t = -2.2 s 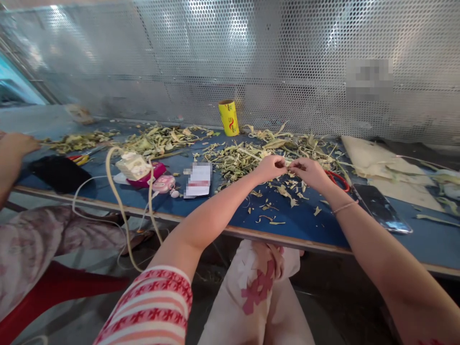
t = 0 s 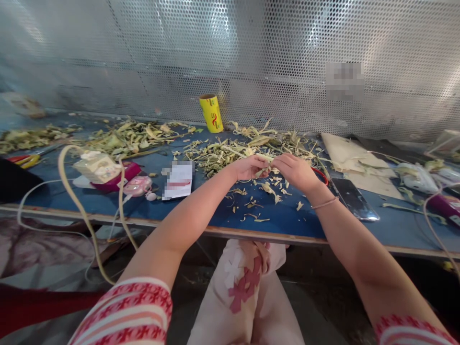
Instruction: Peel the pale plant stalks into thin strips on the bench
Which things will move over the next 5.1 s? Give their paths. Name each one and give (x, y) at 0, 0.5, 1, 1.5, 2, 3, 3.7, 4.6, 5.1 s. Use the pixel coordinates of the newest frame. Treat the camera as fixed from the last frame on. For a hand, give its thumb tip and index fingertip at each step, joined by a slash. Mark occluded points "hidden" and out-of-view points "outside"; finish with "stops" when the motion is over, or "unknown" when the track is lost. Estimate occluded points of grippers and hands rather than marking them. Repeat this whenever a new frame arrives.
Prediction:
small thin stalk piece: (267, 159) (269, 159) (272, 161) (272, 161) (275, 163) (275, 159) (278, 155) (273, 159) (275, 162)
left hand: (270, 167)/(269, 167) (269, 166)/(270, 165) (272, 165)/(268, 166) (271, 164)/(267, 166) (272, 164)/(272, 167) (273, 159)/(270, 165) (277, 156)/(273, 158) (279, 162)/(271, 163) (275, 166)/(273, 163)
right hand: (276, 167)/(267, 166) (276, 165)/(269, 165) (276, 162)/(276, 164) (276, 163)/(274, 164) (277, 166)/(276, 167) (280, 159)/(278, 160) (284, 154)/(280, 159) (279, 160)/(278, 163) (279, 164)/(277, 164)

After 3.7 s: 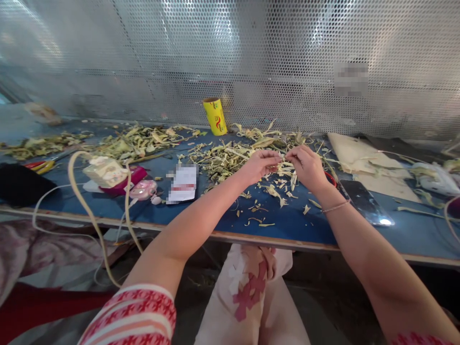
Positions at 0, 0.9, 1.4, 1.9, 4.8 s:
left hand: (282, 158)/(278, 160) (284, 164)/(276, 165) (280, 168)/(277, 165) (281, 165)/(280, 164) (230, 148)/(230, 148)
right hand: (290, 156)/(285, 161) (284, 161)/(283, 165) stops

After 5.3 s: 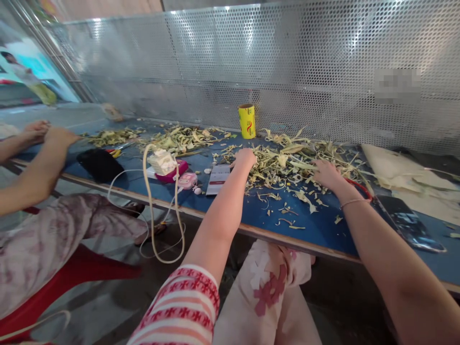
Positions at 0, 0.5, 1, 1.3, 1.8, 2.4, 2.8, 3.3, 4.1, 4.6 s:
wide pale stalk piece: hidden hidden (309, 147) (303, 144) (299, 152) (291, 147) (297, 155) (299, 176) (302, 165) (303, 168)
left hand: (257, 158)/(252, 154) (257, 143)/(257, 138) (277, 145)/(275, 146) (297, 152)/(290, 153) (300, 159)/(295, 158) (294, 154)/(290, 154) (300, 161)/(294, 161) (302, 173)/(299, 171) (305, 169)/(299, 167) (303, 176)/(303, 173)
right hand: (314, 170)/(311, 163) (320, 173)/(317, 169) (322, 159)/(319, 165) (316, 158)/(311, 164) (313, 163)/(300, 156) (295, 170)/(288, 160) (302, 165)/(299, 164) (300, 169)/(297, 164) (305, 163)/(309, 160) (308, 158)/(307, 166)

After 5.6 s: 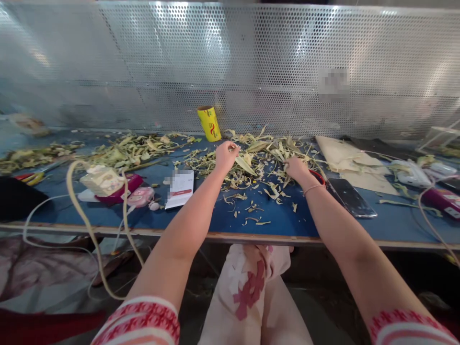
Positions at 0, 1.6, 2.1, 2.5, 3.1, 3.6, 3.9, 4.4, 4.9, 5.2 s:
narrow pale stalk strip: hidden hidden (285, 158) (269, 156) (268, 158) (262, 169) (262, 166) (264, 165) (264, 170) (264, 172)
left hand: (239, 147)/(237, 148) (244, 155)/(243, 155) (246, 153)/(244, 154) (264, 165)/(261, 163) (269, 169)/(265, 167) (269, 166)/(265, 164) (268, 165)/(263, 163) (269, 167)/(264, 165) stops

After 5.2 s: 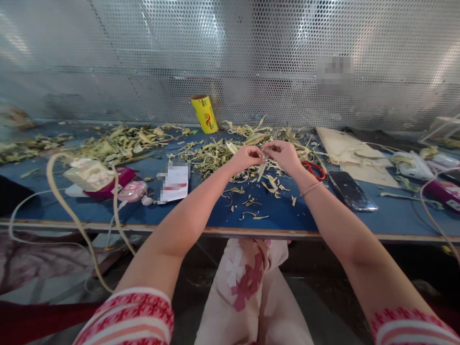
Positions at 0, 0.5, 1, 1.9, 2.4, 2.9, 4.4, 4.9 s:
red and yellow scissors: (313, 170) (313, 170) (313, 170) (313, 170) (313, 170) (313, 170) (350, 239) (335, 288)
narrow pale stalk strip: (262, 164) (259, 160) (265, 159) (283, 142) hidden hidden hidden hidden
left hand: (268, 162)/(264, 159) (266, 157)/(261, 156) (263, 157)/(259, 157) (250, 141)/(244, 143) (240, 134)/(236, 136) (244, 136)/(238, 138) (237, 137)/(232, 138) (236, 137)/(232, 137)
right hand: (264, 151)/(261, 149) (265, 153)/(258, 153) (269, 150)/(265, 148) (288, 144)/(286, 138) unknown

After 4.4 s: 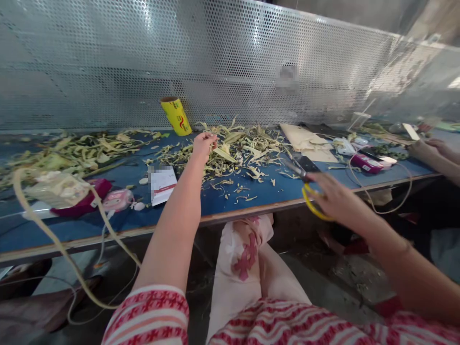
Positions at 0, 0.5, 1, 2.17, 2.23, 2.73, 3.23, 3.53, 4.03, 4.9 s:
red and yellow scissors: (309, 188) (307, 222) hidden (281, 155) stops
wide pale stalk piece: (224, 152) (223, 152) (225, 153) (223, 151) (223, 151) (221, 150) (247, 135) (249, 141) stops
left hand: (218, 136)/(213, 137) (216, 135)/(213, 136) (217, 136)/(213, 136) (215, 135)/(211, 136) (215, 134)/(211, 136) (213, 133)/(210, 136) (219, 139)/(218, 141) (227, 144)/(227, 146) (224, 147)/(224, 148) (218, 147)/(218, 148)
right hand: (309, 194)/(297, 188) (311, 237)/(295, 233) unknown

